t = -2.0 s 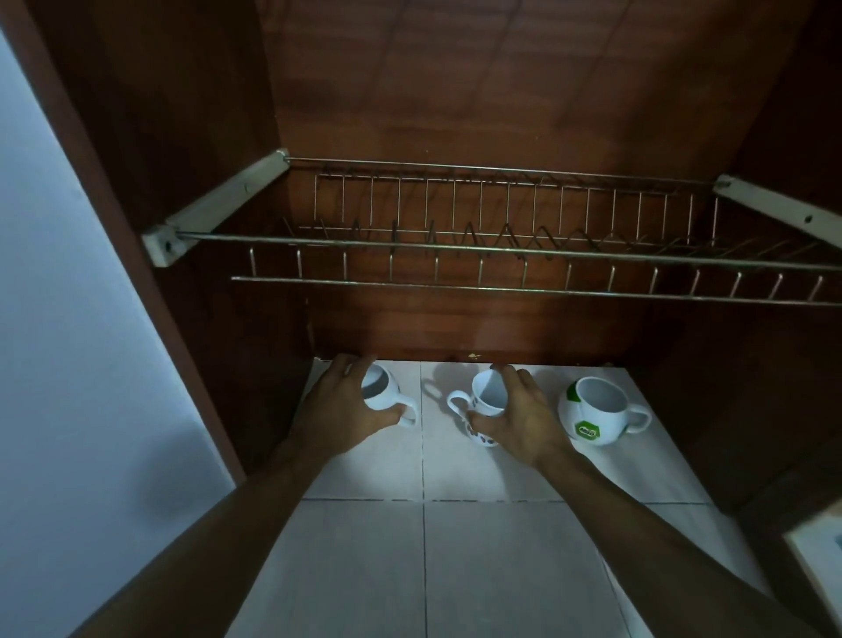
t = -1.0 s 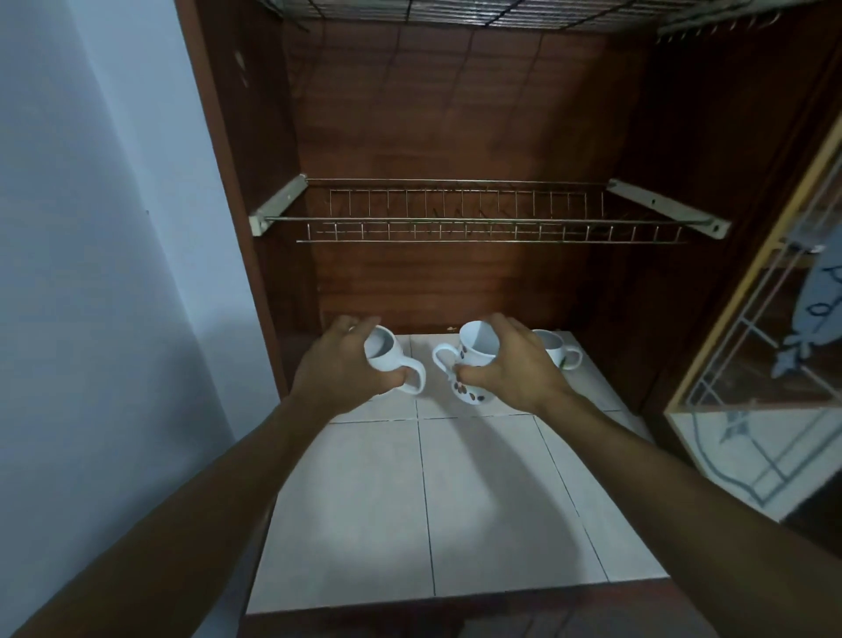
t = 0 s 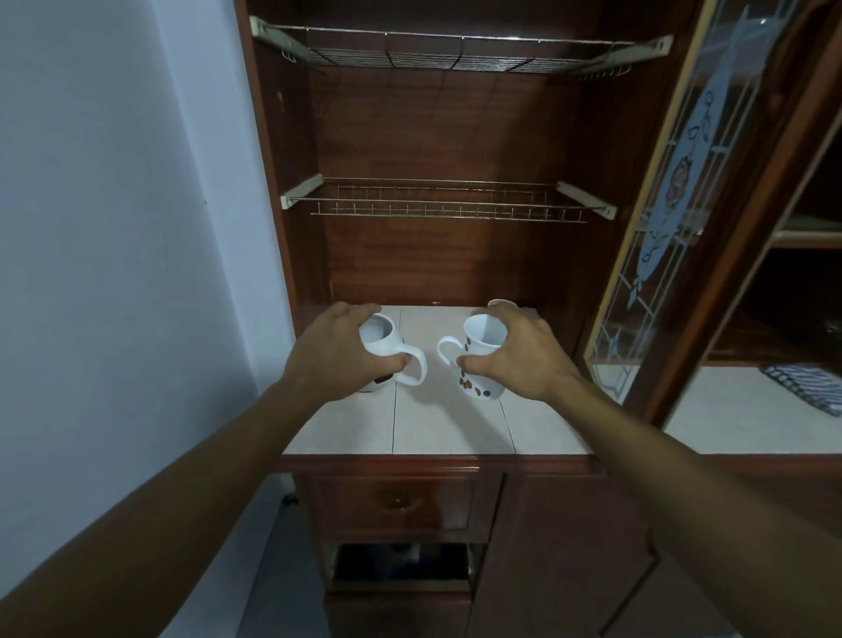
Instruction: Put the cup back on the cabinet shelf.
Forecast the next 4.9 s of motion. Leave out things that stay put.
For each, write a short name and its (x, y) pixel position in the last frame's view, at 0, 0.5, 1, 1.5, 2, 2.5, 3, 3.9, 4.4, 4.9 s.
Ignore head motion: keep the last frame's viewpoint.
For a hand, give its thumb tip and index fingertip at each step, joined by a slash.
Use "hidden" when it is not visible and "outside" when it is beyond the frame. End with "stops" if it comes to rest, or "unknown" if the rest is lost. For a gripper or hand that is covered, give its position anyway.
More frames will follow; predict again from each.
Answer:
round white mug with black soccer pattern: (382, 346) (457, 394) (682, 442) (821, 441) (808, 393) (728, 347) (672, 316) (605, 303) (598, 305) (604, 301)
tall white mug with red and brown print: (483, 355) (581, 396) (786, 441) outside outside (795, 358) (723, 326) (655, 314) (649, 316) (657, 312)
left hand: (407, 358)/(376, 306) (490, 410)/(444, 340) (730, 465)/(644, 383) outside/(781, 379) outside/(771, 347) (755, 362)/(706, 318) (696, 322)/(653, 293) (623, 308)/(592, 286) (615, 312)/(585, 291) (624, 304)/(587, 281)
right hand: (455, 358)/(479, 318) (568, 410)/(583, 344) (800, 457)/(811, 394) outside outside (810, 356)/(817, 326) (735, 323)/(737, 300) (659, 304)/(665, 289) (654, 308)/(659, 292) (662, 303)/(668, 284)

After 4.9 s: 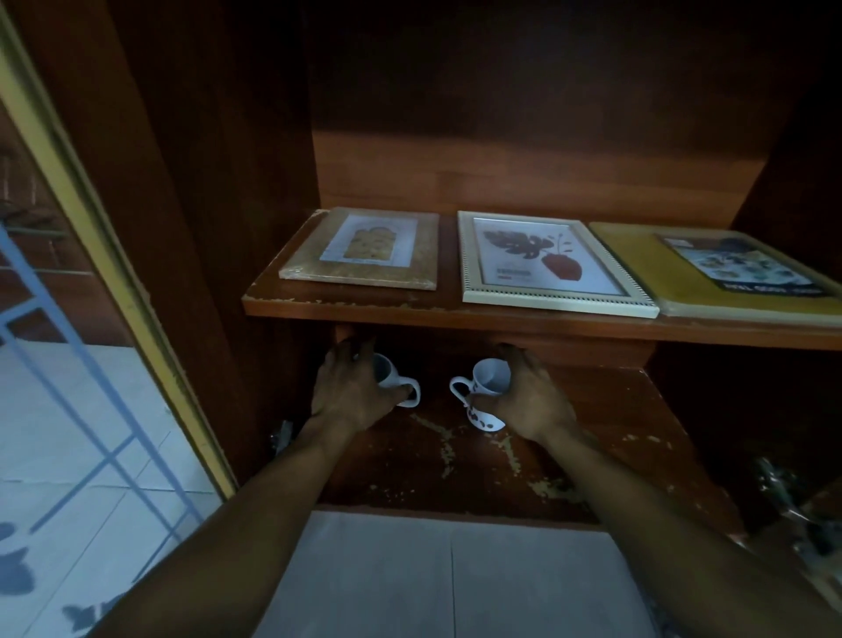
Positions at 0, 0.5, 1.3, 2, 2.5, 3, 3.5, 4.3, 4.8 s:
round white mug with black soccer pattern: (384, 378) (369, 403) stops
left hand: (411, 387)/(369, 335) (420, 400)/(386, 342) (439, 524)/(432, 430) outside unknown
right hand: (466, 396)/(502, 352) (472, 406)/(512, 354) (495, 556)/(530, 423) outside unknown

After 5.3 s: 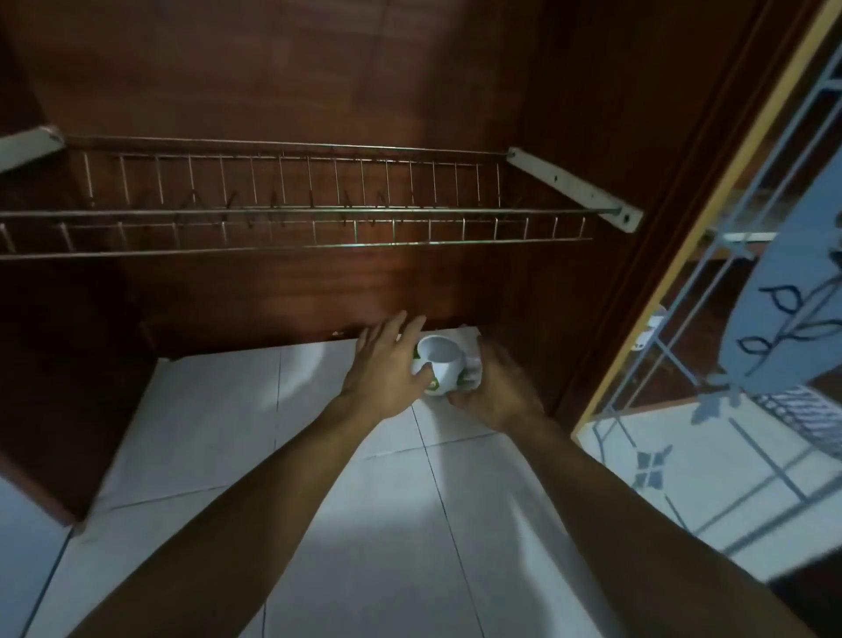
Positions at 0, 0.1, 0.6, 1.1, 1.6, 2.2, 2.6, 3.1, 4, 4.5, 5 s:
round white mug with green pattern: (439, 363) (439, 363) (443, 363) (445, 363) (442, 352) (428, 354) (425, 377) (455, 474) outside outside outside
left hand: (428, 362)/(418, 312) (432, 354)/(422, 307) (442, 338)/(433, 315) (442, 346)/(434, 339) (453, 339)/(434, 322) (451, 349)/(415, 314) (453, 369)/(405, 331) (500, 467)/(423, 402) unknown
right hand: (441, 394)/(477, 340) (438, 387)/(476, 331) (425, 392)/(442, 350) (431, 391)/(443, 350) (428, 388)/(435, 347) (404, 406)/(426, 351) (406, 449)/(423, 378) (436, 594)/(459, 482) unknown

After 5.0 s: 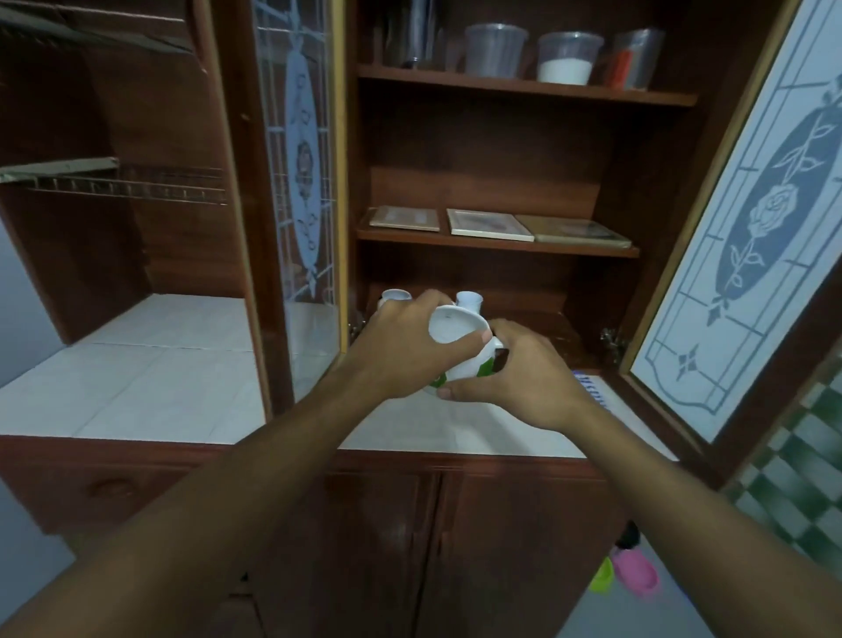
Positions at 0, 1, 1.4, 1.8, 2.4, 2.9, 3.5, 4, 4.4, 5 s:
round white mug with green pattern: (462, 343) (555, 302) (560, 296) (554, 300) (538, 306) (534, 310) stops
left hand: (489, 331)/(456, 303) (573, 293)/(550, 278) (578, 288)/(556, 279) (569, 296)/(550, 284) (551, 298)/(533, 295) (549, 302)/(527, 299) (545, 306)/(524, 296) (529, 299)/(524, 289) (518, 307)/(516, 294) (496, 331)/(496, 301)
right hand: (441, 394)/(457, 349) (540, 326)/(550, 296) (548, 317)/(554, 290) (546, 321)/(551, 299) (529, 322)/(533, 308) (526, 327)/(528, 313) (525, 326)/(531, 308) (529, 320)/(535, 301) (533, 324)/(540, 290) (522, 337)/(534, 295)

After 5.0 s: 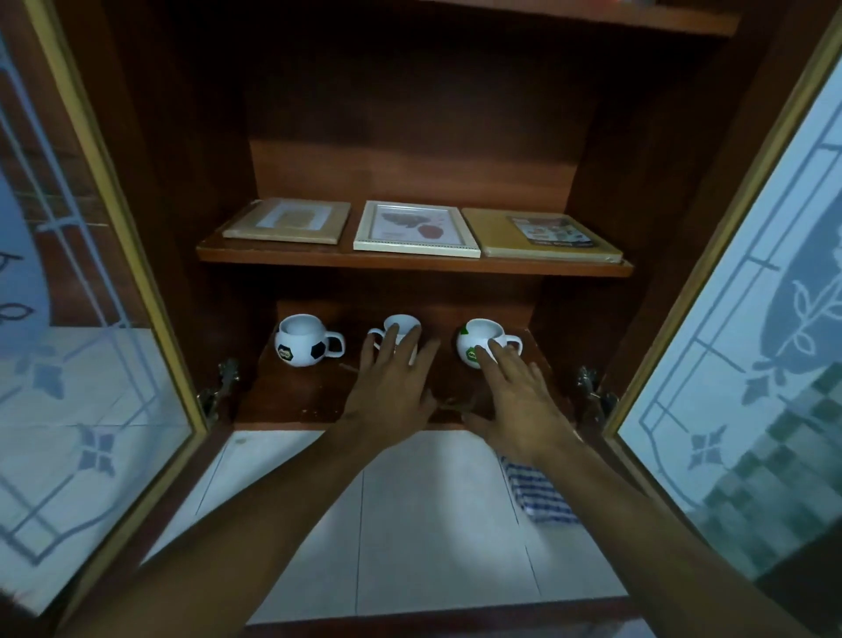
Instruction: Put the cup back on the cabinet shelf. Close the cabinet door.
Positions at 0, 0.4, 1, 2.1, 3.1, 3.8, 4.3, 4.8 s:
left-hinged glass cabinet door with rose design: (59, 303) (59, 303) (59, 303) outside (238, 105) (292, 127) (294, 121) (287, 121)

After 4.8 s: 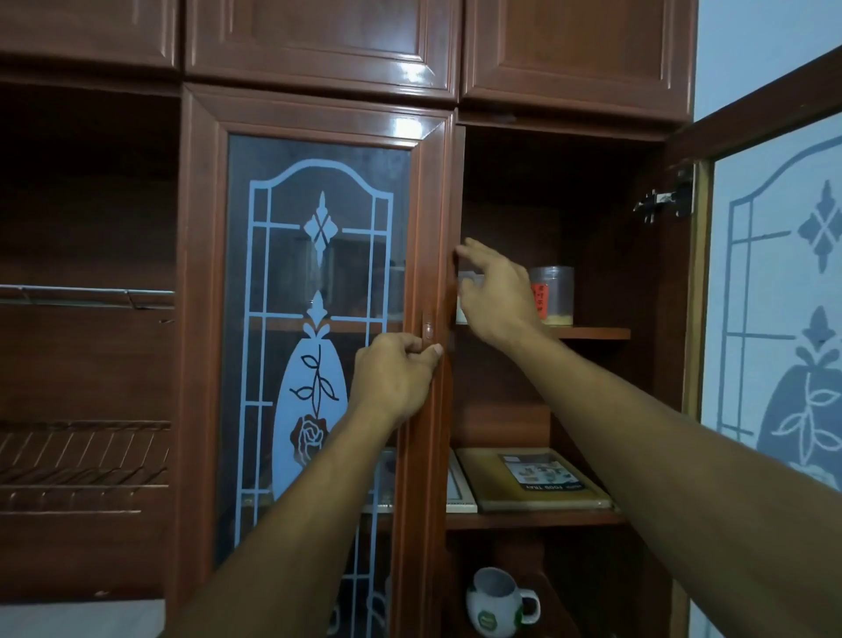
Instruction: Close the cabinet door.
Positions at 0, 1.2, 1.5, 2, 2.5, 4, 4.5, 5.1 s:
left-hinged glass cabinet door with rose design: (312, 408) (309, 442) stops
right-hinged glass cabinet door with rose design: (783, 368) (783, 368) (783, 368) (783, 368) (783, 368) (783, 368) (783, 368) outside
left hand: (436, 340)/(438, 359) outside outside outside outside (619, 452)/(612, 398) outside outside
right hand: (468, 279)/(462, 241) outside outside outside outside (679, 510)/(682, 452) outside outside

